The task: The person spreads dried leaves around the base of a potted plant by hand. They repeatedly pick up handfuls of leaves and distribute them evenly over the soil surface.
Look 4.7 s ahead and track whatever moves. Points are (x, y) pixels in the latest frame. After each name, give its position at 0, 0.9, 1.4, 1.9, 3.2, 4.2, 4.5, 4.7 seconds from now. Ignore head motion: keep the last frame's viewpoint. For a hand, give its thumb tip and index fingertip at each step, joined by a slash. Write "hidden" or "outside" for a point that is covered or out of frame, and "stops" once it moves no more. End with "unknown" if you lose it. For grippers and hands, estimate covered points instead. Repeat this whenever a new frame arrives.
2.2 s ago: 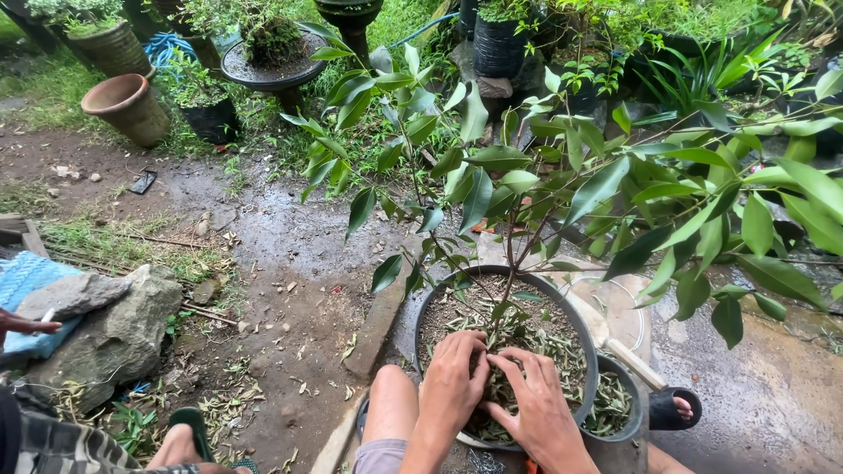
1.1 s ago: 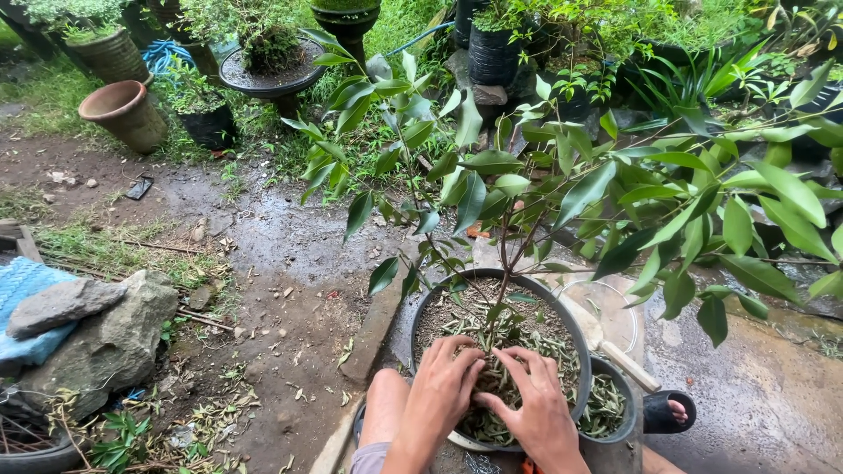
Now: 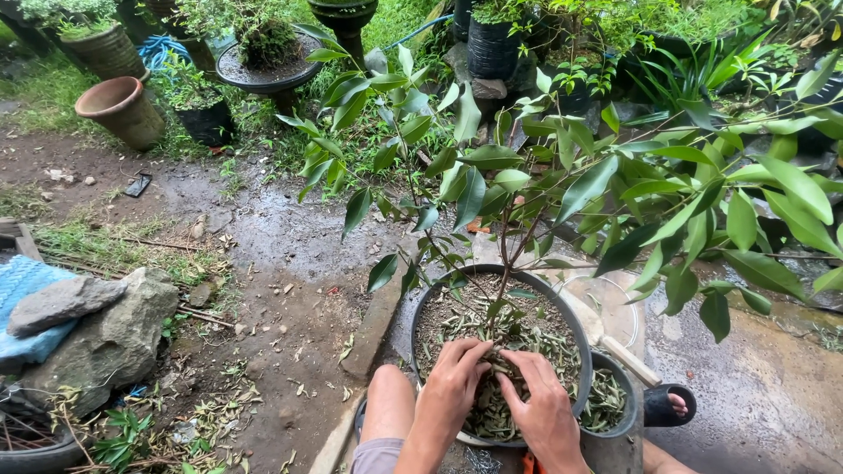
bunch of dried leaves: (493, 367) (494, 366) (498, 366) (497, 370) (489, 374) (507, 368) (492, 385) (486, 378)
left hand: (483, 365)/(490, 341) (485, 364)/(489, 344) (487, 366)/(490, 353) (490, 369)/(491, 357) (479, 353)/(468, 325) (493, 360)/(490, 337) (481, 411)/(475, 353) (467, 379)/(471, 342)
right hand: (498, 379)/(502, 351) (501, 373)/(503, 351) (500, 374)/(504, 350) (498, 376)/(501, 358) (487, 387)/(510, 339) (499, 380)/(516, 326) (503, 391)/(514, 337) (492, 407)/(495, 357)

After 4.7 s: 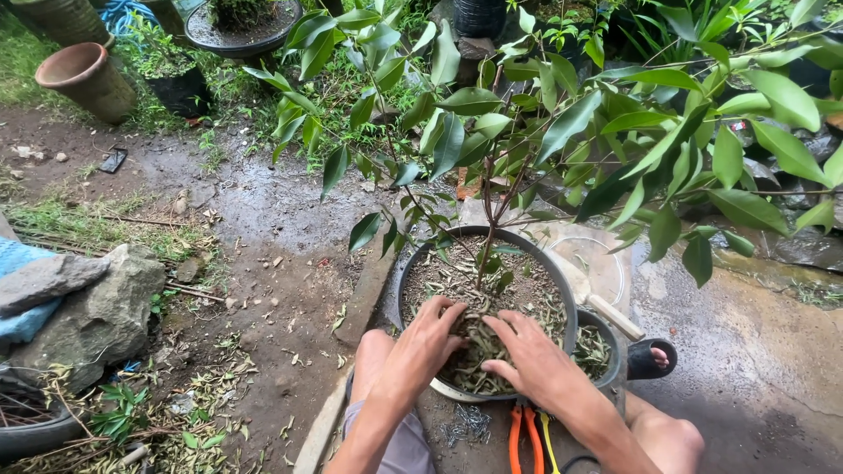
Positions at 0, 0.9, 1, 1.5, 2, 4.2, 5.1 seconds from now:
bunch of dried leaves: (477, 338) (483, 316) (483, 316) (482, 323) (487, 326) (473, 328) (491, 324)
left hand: (458, 340)/(461, 304) (470, 323)/(475, 290) (465, 319)/(472, 291) (466, 317)/(475, 293) (469, 318)/(480, 297) (461, 330)/(460, 300) (479, 321)/(481, 306)
right hand: (484, 366)/(486, 318) (507, 324)/(504, 295) (513, 322)/(514, 290) (576, 326)/(573, 316) (601, 343)/(599, 321) (495, 357)/(487, 318) (511, 322)/(509, 296)

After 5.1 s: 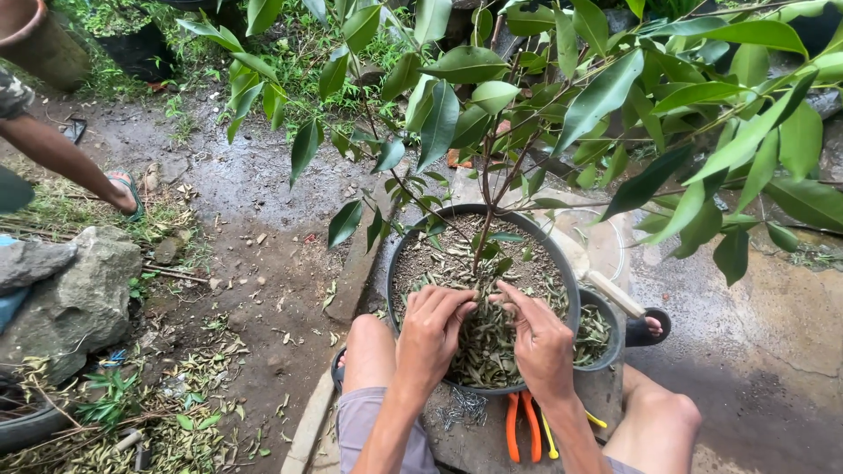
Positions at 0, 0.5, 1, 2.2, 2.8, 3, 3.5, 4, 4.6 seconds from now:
bunch of dried leaves: (485, 315) (497, 355) stops
left hand: (471, 307)/(473, 291) (485, 308)/(479, 278) (495, 324)/(500, 295) (487, 299)/(484, 287) stops
right hand: (505, 308)/(503, 281) (549, 312)/(552, 305) (599, 323)/(606, 301) (521, 278)/(518, 274) (509, 286)/(511, 272) (492, 279)/(501, 272) (512, 292)/(515, 294) (505, 285)/(505, 266) (524, 277)/(533, 264)

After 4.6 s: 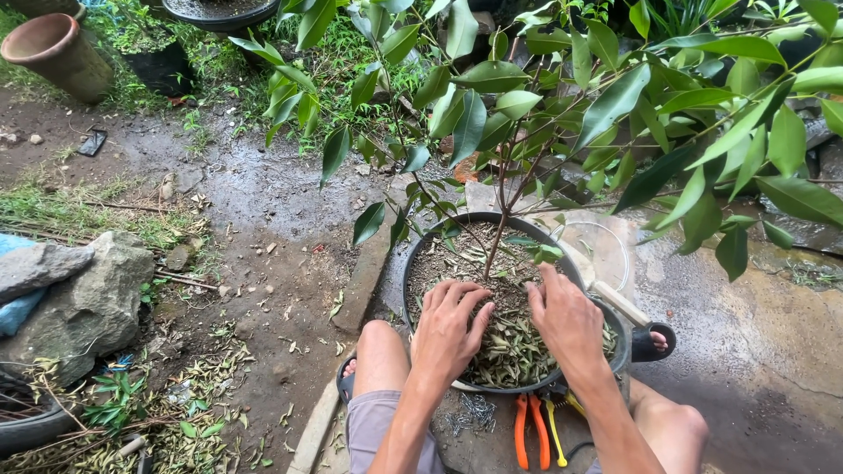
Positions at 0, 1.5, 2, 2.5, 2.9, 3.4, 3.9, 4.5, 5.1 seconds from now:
bunch of dried leaves: (507, 349) (507, 349) (507, 349) (507, 349) (507, 349) (490, 347) (494, 327) (488, 313) (487, 304)
left hand: (492, 307)/(489, 297) (435, 281)/(458, 277) (426, 283)/(449, 254) (441, 304)/(463, 289) (465, 290)/(463, 289) (462, 343)/(454, 295) (464, 334)/(469, 294) (463, 320)/(475, 286) (478, 314)/(481, 287)
right hand: (530, 287)/(538, 275) (522, 292)/(520, 287) (502, 296)/(495, 280) (506, 309)/(483, 298) (501, 308)/(483, 301) (499, 346)/(496, 311) (500, 342)/(502, 290) (507, 330)/(485, 285) (492, 313)/(489, 293)

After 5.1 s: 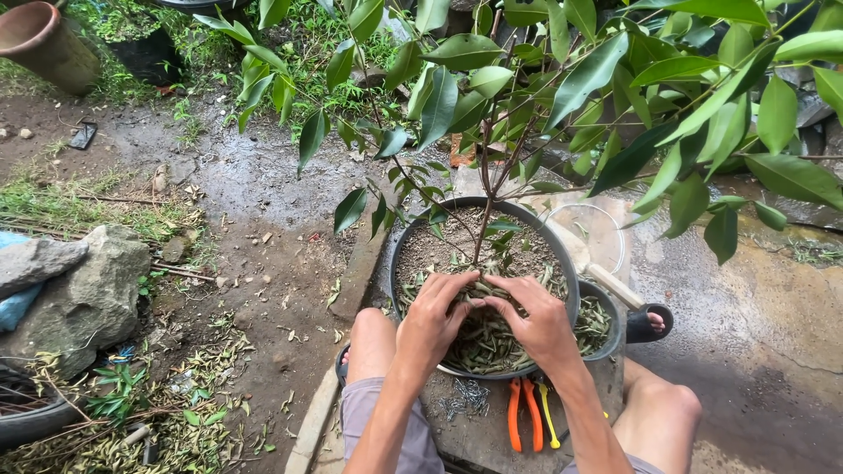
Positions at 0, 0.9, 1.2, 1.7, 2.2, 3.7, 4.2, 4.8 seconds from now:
bunch of dried leaves: (479, 294) (482, 297) (487, 302) (502, 315) (513, 327) (479, 326) (487, 289) (476, 292)
left hand: (473, 302)/(476, 275) (489, 311)/(483, 278) (482, 303)/(479, 287) (505, 341)/(495, 289) (491, 314)/(498, 289) (448, 363)/(472, 293) (468, 306)/(478, 263) (463, 291)/(468, 264)
right hand: (487, 301)/(485, 280) (494, 298)/(490, 287) (498, 299)/(501, 271) (579, 298)/(575, 289) (613, 320)/(612, 297) (494, 364)/(489, 295) (500, 304)/(501, 255) (490, 307)/(488, 271)

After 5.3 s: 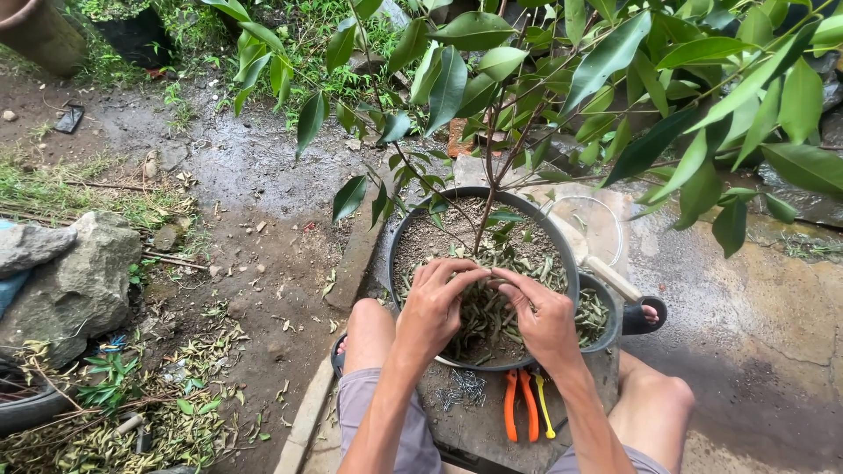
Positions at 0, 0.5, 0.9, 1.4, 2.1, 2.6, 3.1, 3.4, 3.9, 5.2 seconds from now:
bunch of dried leaves: (485, 290) (477, 287) (492, 284) (497, 289) (490, 290) (499, 313) (499, 313) (459, 315) (489, 304) (489, 294)
left hand: (457, 288)/(486, 273) (464, 277)/(466, 274) (485, 291)/(478, 261) (489, 292)/(484, 275) (475, 283)/(481, 270) (481, 289)/(477, 266) (468, 323)/(453, 278) (448, 343)/(446, 285) (477, 308)/(482, 278) (487, 288)/(487, 276)
right hand: (503, 286)/(491, 273) (489, 296)/(483, 279) (511, 280)/(512, 267) (508, 281)/(509, 264) (511, 285)/(502, 260) (609, 313)/(612, 303) (514, 339)/(519, 293) (474, 314)/(469, 284) (497, 322)/(505, 283) (507, 296)/(502, 283)

